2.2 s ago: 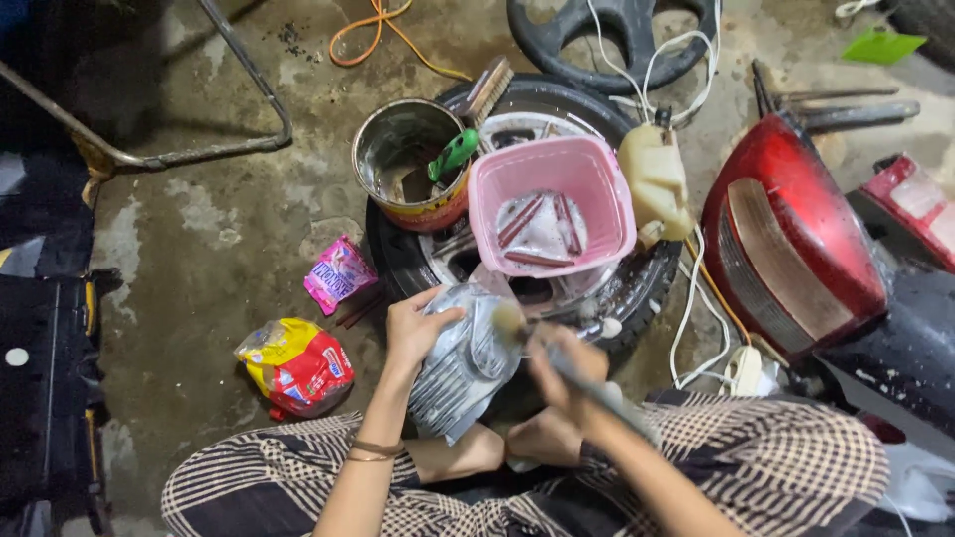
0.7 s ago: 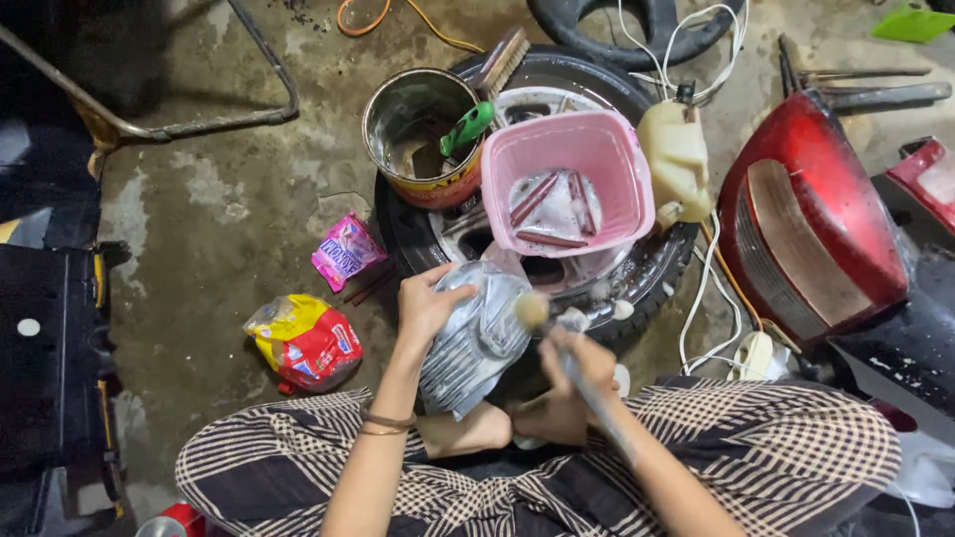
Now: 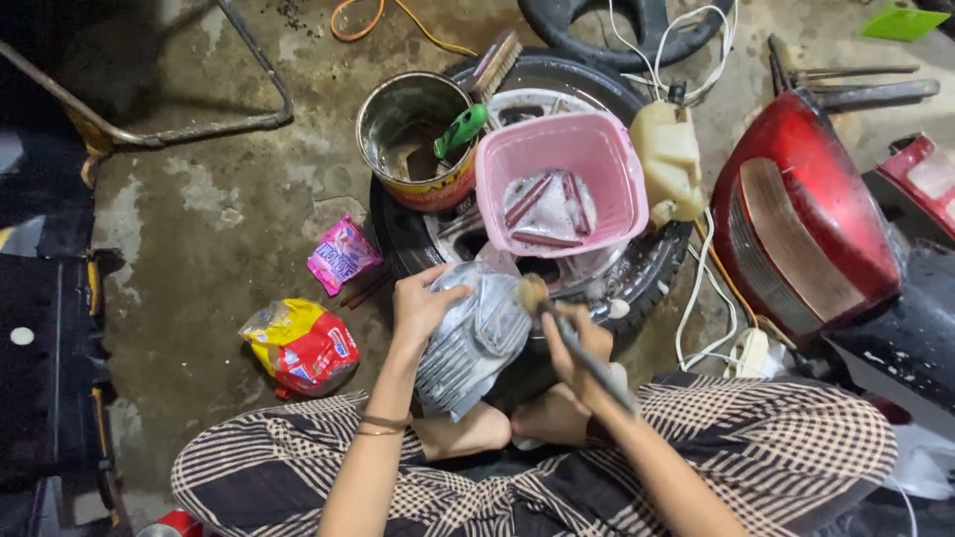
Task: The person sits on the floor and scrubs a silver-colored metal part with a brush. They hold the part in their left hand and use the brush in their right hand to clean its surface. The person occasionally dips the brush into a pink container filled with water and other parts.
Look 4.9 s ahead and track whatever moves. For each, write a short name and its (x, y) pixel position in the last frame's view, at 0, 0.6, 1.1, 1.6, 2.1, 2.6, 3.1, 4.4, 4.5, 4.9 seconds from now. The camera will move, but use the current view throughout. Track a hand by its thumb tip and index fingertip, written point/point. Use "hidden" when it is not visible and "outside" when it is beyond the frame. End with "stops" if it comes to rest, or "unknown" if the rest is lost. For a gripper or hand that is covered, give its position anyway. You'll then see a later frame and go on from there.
gray-handled paintbrush: (576, 348) (557, 386) (589, 331) (554, 400) (589, 325) (561, 382) (542, 396) (566, 364) (543, 398) (558, 384)
right hand: (543, 328)/(549, 322) (537, 335)/(537, 345) (556, 303)/(561, 291) (516, 373)/(522, 357) (554, 298)/(563, 293) (525, 356)/(525, 344) (511, 358)/(514, 364) (551, 333)/(546, 328) (510, 367)/(513, 355) (523, 353)/(528, 342)

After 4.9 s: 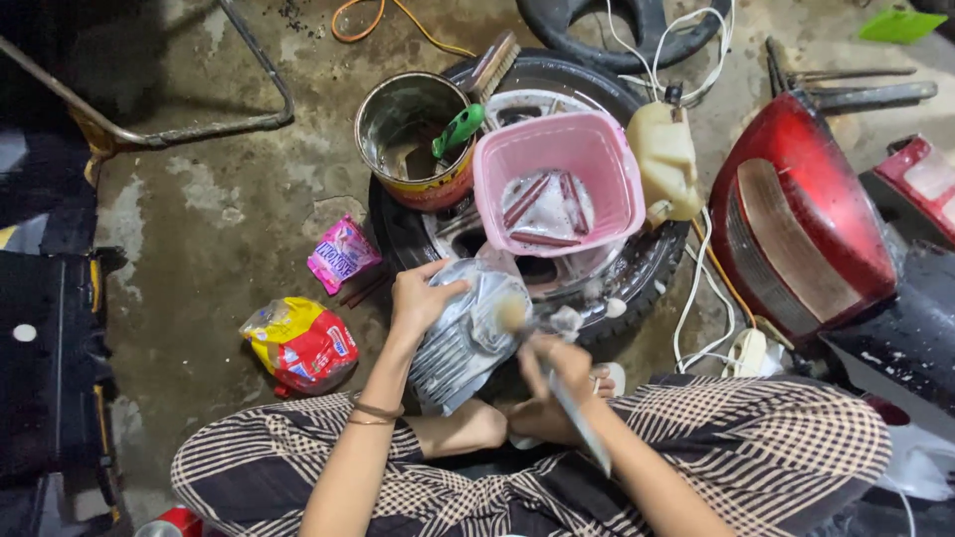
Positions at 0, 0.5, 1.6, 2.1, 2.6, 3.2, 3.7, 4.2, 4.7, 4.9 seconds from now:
gray-handled paintbrush: (555, 383) (574, 358) (541, 395) (544, 381) (570, 347) (576, 322) (546, 406) (557, 386) (571, 341) (550, 412)
right hand: (520, 352)/(525, 342) (545, 324)/(551, 317) (511, 360)/(521, 355) (516, 352)/(519, 335) (536, 309)/(540, 301) (538, 288)/(545, 282) (522, 376)/(515, 354) (527, 361)/(531, 343) (551, 314)/(558, 309) (517, 374)/(518, 370)

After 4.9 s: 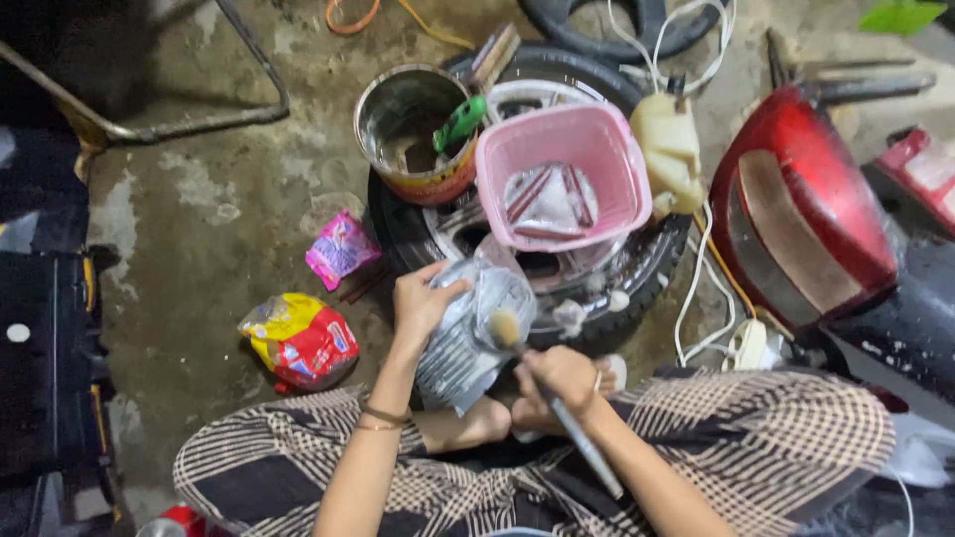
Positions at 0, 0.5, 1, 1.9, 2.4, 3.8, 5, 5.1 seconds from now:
gray-handled paintbrush: (555, 404) (546, 390) (579, 328) (554, 405) (558, 383) (544, 398) (605, 344) (594, 355)
right hand: (521, 367)/(523, 363) (515, 360)/(514, 361) (553, 300)/(559, 290) (519, 376)/(519, 362) (533, 356)/(533, 344) (513, 369)/(516, 359) (558, 317)/(565, 311) (542, 338)/(547, 326)

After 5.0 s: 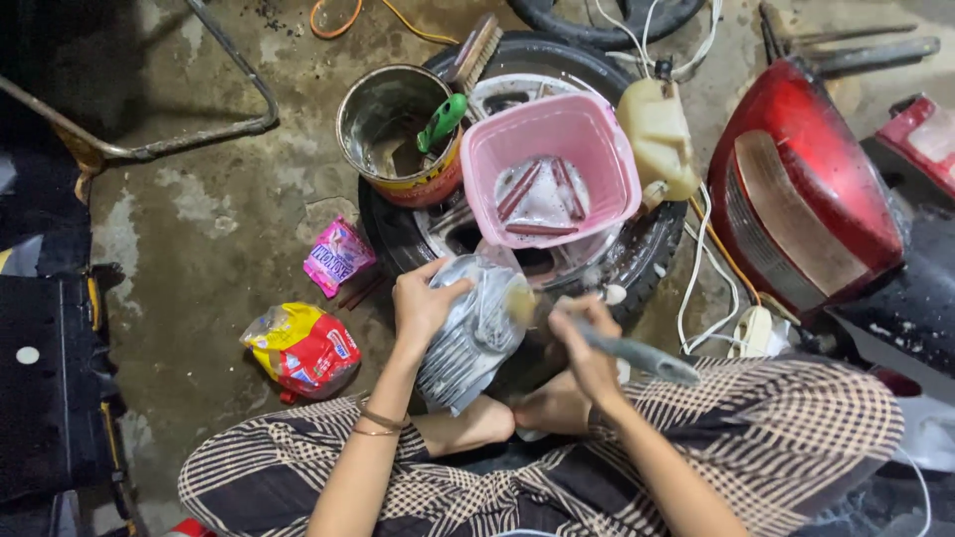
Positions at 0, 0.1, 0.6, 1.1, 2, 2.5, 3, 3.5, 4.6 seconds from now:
gray-handled paintbrush: (601, 340) (591, 351) (598, 339) (607, 335) (581, 351) (612, 322) (569, 390) (577, 379) (575, 331)
right hand: (553, 314)/(560, 308) (538, 336)/(542, 324) (562, 311)/(564, 300) (556, 316)/(561, 307) (537, 338)/(538, 322) (578, 295)/(581, 290) (519, 377)/(522, 368) (540, 348)/(549, 337) (541, 307)/(549, 316)

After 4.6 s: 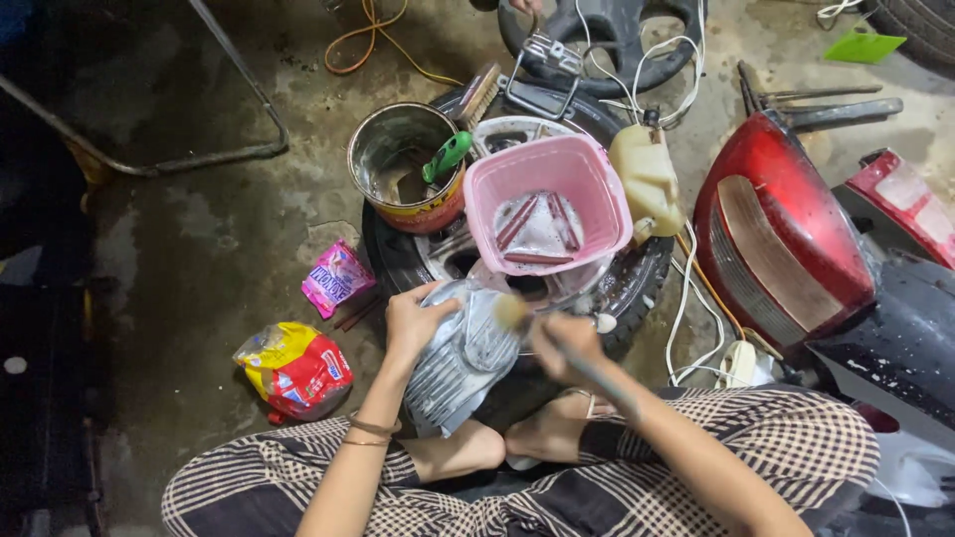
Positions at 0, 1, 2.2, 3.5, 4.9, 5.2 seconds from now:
gray-handled paintbrush: (567, 355) (561, 392) (552, 204) (568, 329) (568, 370) (568, 397)
right hand: (535, 331)/(542, 340) (519, 366)/(527, 380) (540, 220)/(554, 211) (535, 308)/(535, 311) (521, 343)/(519, 345) (525, 372)/(523, 369)

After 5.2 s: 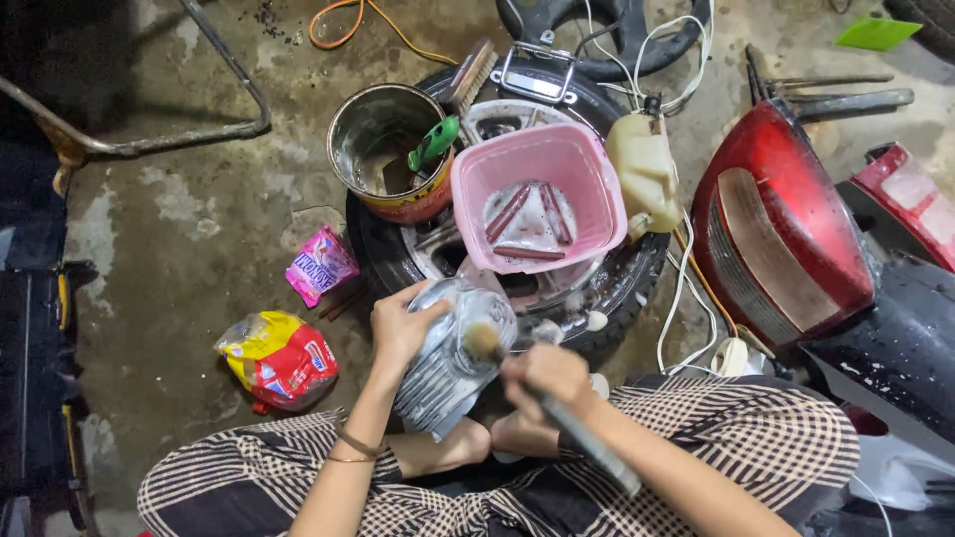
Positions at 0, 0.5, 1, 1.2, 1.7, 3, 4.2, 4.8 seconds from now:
gray-handled paintbrush: (551, 406) (564, 339) (544, 416) (556, 379) (559, 351) (551, 412) (546, 406) (555, 403)
right hand: (507, 379)/(506, 376) (526, 314)/(527, 321) (504, 385)/(491, 377) (522, 346)/(522, 346) (524, 325)/(527, 323) (514, 374)/(521, 385) (514, 365)/(515, 372) (513, 370)/(511, 364)

